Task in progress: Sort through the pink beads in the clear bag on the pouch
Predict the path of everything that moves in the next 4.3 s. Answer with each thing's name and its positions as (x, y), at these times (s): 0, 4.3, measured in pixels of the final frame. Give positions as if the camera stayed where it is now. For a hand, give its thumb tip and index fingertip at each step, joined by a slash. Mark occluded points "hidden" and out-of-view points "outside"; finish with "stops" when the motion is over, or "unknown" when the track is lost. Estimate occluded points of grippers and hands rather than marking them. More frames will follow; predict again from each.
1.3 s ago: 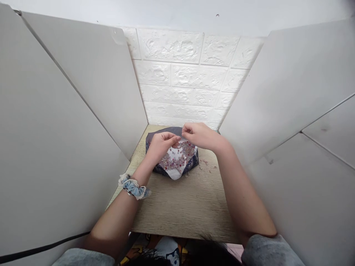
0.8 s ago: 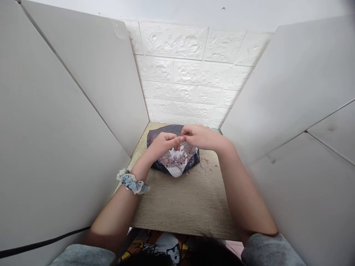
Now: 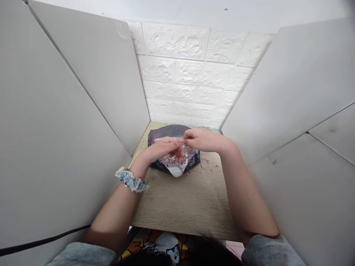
left hand: (185, 140)/(183, 159) (173, 129)/(175, 132)
right hand: (187, 142)/(189, 147) (197, 119)/(189, 126)

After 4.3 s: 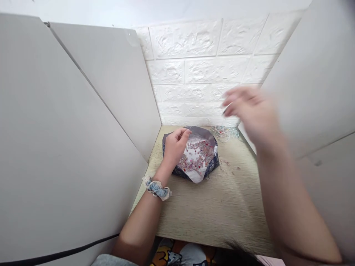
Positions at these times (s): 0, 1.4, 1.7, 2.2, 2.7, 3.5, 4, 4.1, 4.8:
left hand: (189, 131)/(191, 134) (192, 134)/(194, 137) (193, 133)/(195, 136) (192, 133)/(194, 136) (191, 133)/(194, 136) (189, 134)/(189, 141) stops
right hand: (216, 118)/(206, 127) (197, 150)/(197, 153) (195, 127)/(195, 132) (195, 127)/(193, 129) (193, 129)/(191, 130) stops

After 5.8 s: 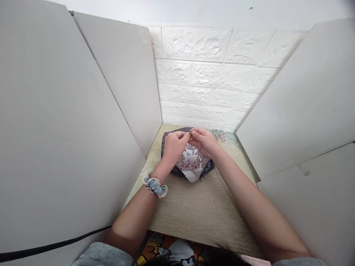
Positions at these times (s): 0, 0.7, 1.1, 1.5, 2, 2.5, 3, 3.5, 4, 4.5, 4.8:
right hand: (192, 132)/(191, 133) (191, 133)/(190, 133) (191, 133)/(189, 133) (190, 134)/(189, 134) (191, 132)/(191, 135) (191, 137)/(191, 140) (190, 152)/(191, 155) (193, 132)/(192, 134) stops

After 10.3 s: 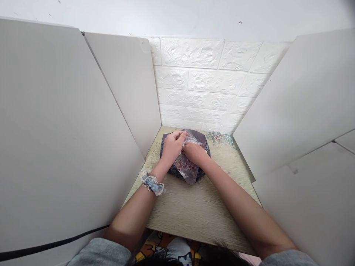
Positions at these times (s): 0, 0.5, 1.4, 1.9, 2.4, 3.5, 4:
left hand: (186, 133)/(188, 136) (185, 134)/(188, 136) (186, 135)/(188, 138) (188, 136)/(190, 141) (190, 138)/(191, 142) (190, 140)/(190, 147) (189, 139)/(190, 146)
right hand: (185, 150)/(184, 153) (187, 149)/(184, 148) (186, 148)/(183, 147) (188, 136)/(187, 139) (192, 135)/(192, 135) (191, 139)/(191, 137) (191, 140)/(191, 138)

